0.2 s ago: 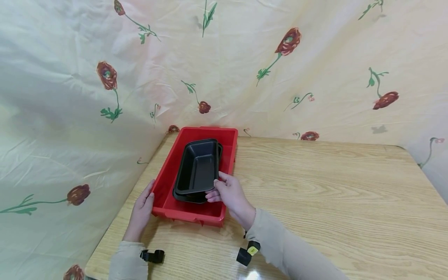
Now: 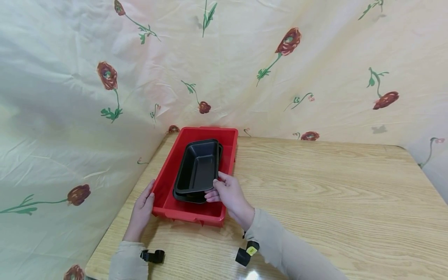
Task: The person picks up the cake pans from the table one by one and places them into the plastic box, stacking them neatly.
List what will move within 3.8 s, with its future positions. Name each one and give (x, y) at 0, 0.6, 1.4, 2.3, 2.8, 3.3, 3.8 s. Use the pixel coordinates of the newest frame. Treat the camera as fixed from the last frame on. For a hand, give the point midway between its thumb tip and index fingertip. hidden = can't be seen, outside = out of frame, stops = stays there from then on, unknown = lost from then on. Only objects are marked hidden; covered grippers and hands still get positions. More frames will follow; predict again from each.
right hand: (219, 176) (216, 177) (217, 187) (222, 191) (231, 195) (246, 197) (262, 199)

